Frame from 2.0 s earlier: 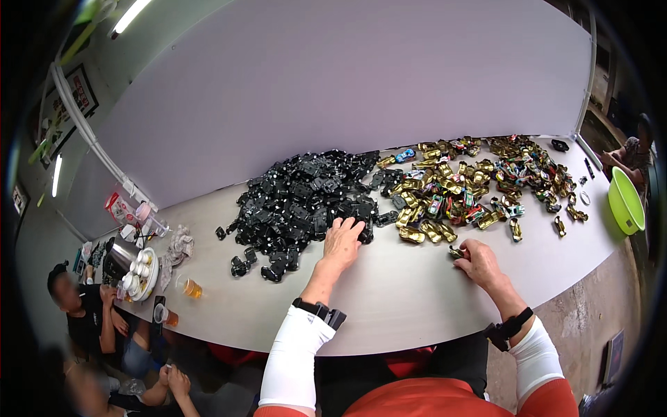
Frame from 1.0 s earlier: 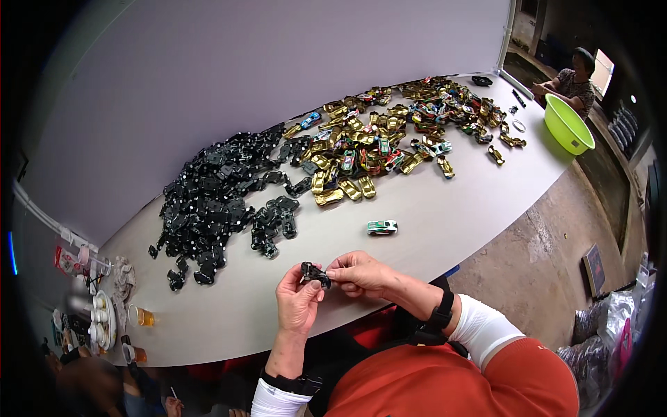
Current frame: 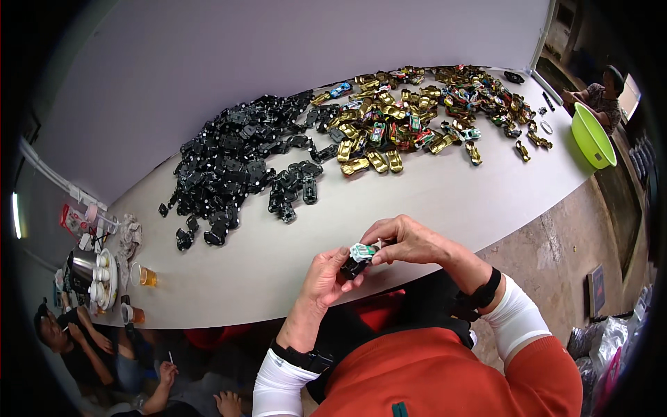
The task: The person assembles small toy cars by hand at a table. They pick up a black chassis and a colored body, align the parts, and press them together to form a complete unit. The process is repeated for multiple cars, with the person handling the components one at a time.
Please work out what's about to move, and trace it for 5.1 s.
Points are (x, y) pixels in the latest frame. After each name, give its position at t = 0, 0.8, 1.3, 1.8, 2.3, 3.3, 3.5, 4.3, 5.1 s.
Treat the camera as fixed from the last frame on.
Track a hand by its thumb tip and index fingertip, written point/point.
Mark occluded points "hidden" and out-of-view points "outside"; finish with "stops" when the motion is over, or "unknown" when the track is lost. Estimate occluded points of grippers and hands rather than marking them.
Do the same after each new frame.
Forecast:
green and white car body: (364, 252) (340, 249) (361, 237) (356, 243) (347, 261) (350, 254) stops
black car chassis: (353, 267) (325, 244) (330, 247) (340, 251) (345, 266) (349, 259) stops
left hand: (343, 245)/(360, 249) (326, 243)/(322, 227) (318, 250)/(326, 231) (338, 257)/(340, 238) (347, 273)/(346, 249) (353, 256)/(347, 253) (342, 258)/(340, 253) (340, 252)/(338, 251) (345, 251)/(344, 249)
right hand: (375, 257)/(363, 242) (346, 262)/(337, 243) (364, 247)/(355, 234) (359, 260)/(353, 238) (360, 276)/(344, 247) (365, 266)/(358, 255) (377, 253)/(365, 244) (378, 259)/(372, 254) (373, 264)/(371, 264)

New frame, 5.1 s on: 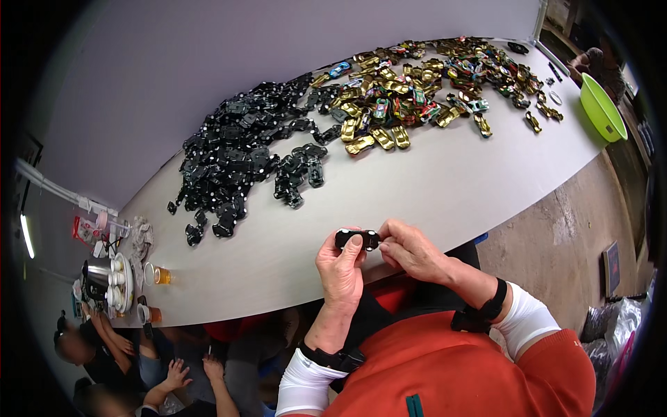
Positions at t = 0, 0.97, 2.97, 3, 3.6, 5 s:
green and white car body: (356, 237) (367, 246) hidden hidden hidden hidden
black car chassis: (356, 241) (367, 250) hidden hidden hidden hidden
gold and green car body: (400, 137) (400, 137) (410, 163) (413, 173) hidden hidden
black car chassis: hidden hidden hidden hidden (246, 199) (303, 218)
left hand: (354, 234)/(353, 232) (376, 253)/(378, 248) (276, 204)/(269, 206) (278, 196)/(270, 200) (252, 196)/(244, 198) (295, 223)/(297, 202)
right hand: (384, 246)/(382, 246) (387, 241)/(385, 238) (420, 154)/(420, 155) (421, 155)/(420, 157) (418, 260)/(419, 238) (399, 151)/(395, 145)

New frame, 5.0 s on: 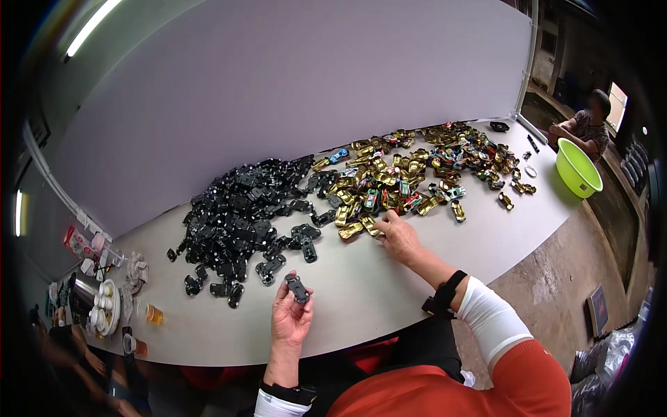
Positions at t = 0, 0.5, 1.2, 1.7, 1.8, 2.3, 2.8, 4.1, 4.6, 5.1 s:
gold and black car body: (371, 226) (391, 257) (391, 261) (374, 298) (370, 307) (345, 319) (359, 309) (355, 324) (338, 309) (350, 310)
black car chassis: (297, 289) (332, 300) (337, 305) (350, 310) (349, 314) (321, 314) (331, 320) (349, 329) (338, 314) (352, 314)
left hand: (290, 292)/(292, 275) (322, 301)/(327, 281) (327, 307)/(336, 288) (351, 319)/(348, 298) (351, 322)/(347, 302) (326, 323)/(316, 304) (333, 328)/(326, 306) (360, 335)/(355, 314) (340, 317)/(333, 301) (353, 322)/(343, 309)
right hand: (382, 235)/(379, 231) (398, 242)/(397, 243) (401, 262)/(388, 255) (382, 304)/(373, 294) (377, 315)/(367, 306) (353, 319)/(343, 314) (357, 321)/(356, 306) (361, 344)/(359, 322) (369, 306)/(369, 296) (367, 303)/(366, 296)

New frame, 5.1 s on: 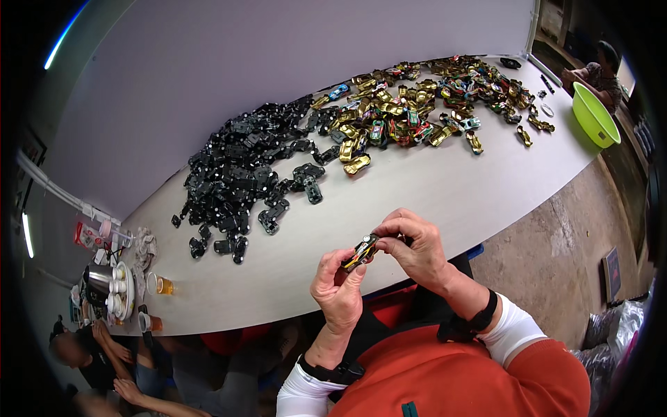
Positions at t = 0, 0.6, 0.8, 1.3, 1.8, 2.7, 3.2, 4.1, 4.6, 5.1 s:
gold and black car body: (361, 252) (334, 241) (351, 251) (357, 258) (343, 259) (362, 270) (335, 243) hidden hidden hidden
black car chassis: (363, 256) (334, 245) (351, 255) (357, 262) (342, 259) (361, 271) (335, 244) hidden hidden hidden
red, blue and gold car body: (356, 164) (356, 164) (356, 164) (356, 164) (356, 164) (356, 164) (356, 164) (356, 164) (355, 168) (376, 180)
left hand: (364, 266)/(353, 251) (349, 249)/(337, 233) (360, 256)/(353, 244) (364, 261)/(356, 248) (339, 256)/(346, 236) (355, 263)/(369, 254) (330, 244)/(330, 223) (377, 320)/(393, 302) (390, 328)/(395, 315) (344, 191)/(335, 185)
right hand: (379, 243)/(378, 235) (375, 247)/(373, 234) (370, 252)/(364, 238) (367, 255)/(368, 247) (380, 241)/(375, 239) (373, 255)/(372, 257) (383, 241)/(376, 240) (412, 221)/(412, 223) (373, 174)/(367, 170) (379, 190)/(384, 187)

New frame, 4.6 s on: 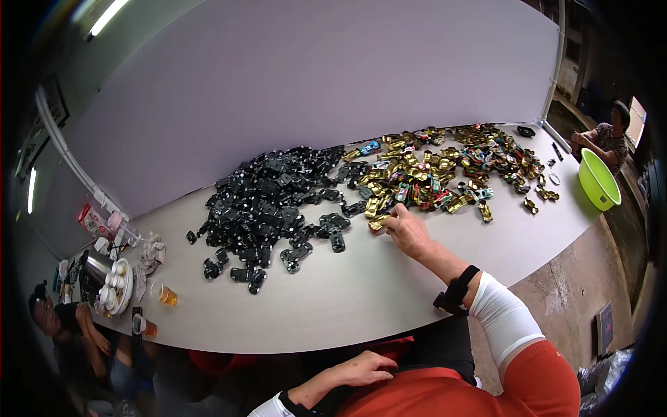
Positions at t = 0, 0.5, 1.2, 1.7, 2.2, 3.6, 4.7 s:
red, blue and gold car body: (379, 223) (398, 238) (382, 258) (399, 254) (410, 260) (372, 305) (377, 302)
black car chassis: (337, 241) (337, 241) (337, 241) (337, 241) (344, 254) (352, 298) (360, 308)
left hand: (389, 372)/(395, 360) (366, 243)/(359, 236) (374, 253)/(374, 249) (362, 257)/(362, 257) (342, 264)/(337, 252) (353, 297)/(351, 288) (362, 314)/(359, 296)
right hand: (393, 231)/(389, 227) (398, 247)/(402, 244) (407, 246)/(408, 231) (396, 266)/(396, 255) (402, 273)/(395, 261) (374, 311)/(365, 303) (377, 312)/(371, 294)

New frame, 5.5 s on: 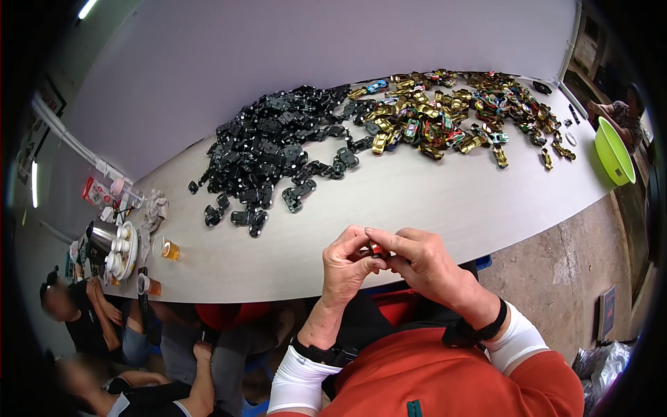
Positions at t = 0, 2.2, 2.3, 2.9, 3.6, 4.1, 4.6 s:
red, blue and gold car body: (377, 249) (370, 237) (370, 237) (375, 247) (376, 248) stops
left hand: (386, 261)/(382, 240) (372, 234)/(364, 229) (372, 234)/(365, 229) (378, 261)/(381, 248) (380, 255)/(384, 249) (382, 255)/(386, 249) (383, 263)/(388, 257)
right hand: (386, 261)/(368, 230) (392, 244)/(386, 247) (392, 243)/(386, 246) (393, 250)/(382, 246) (389, 244)/(385, 241) (392, 247)/(387, 251) (395, 248)/(388, 251)

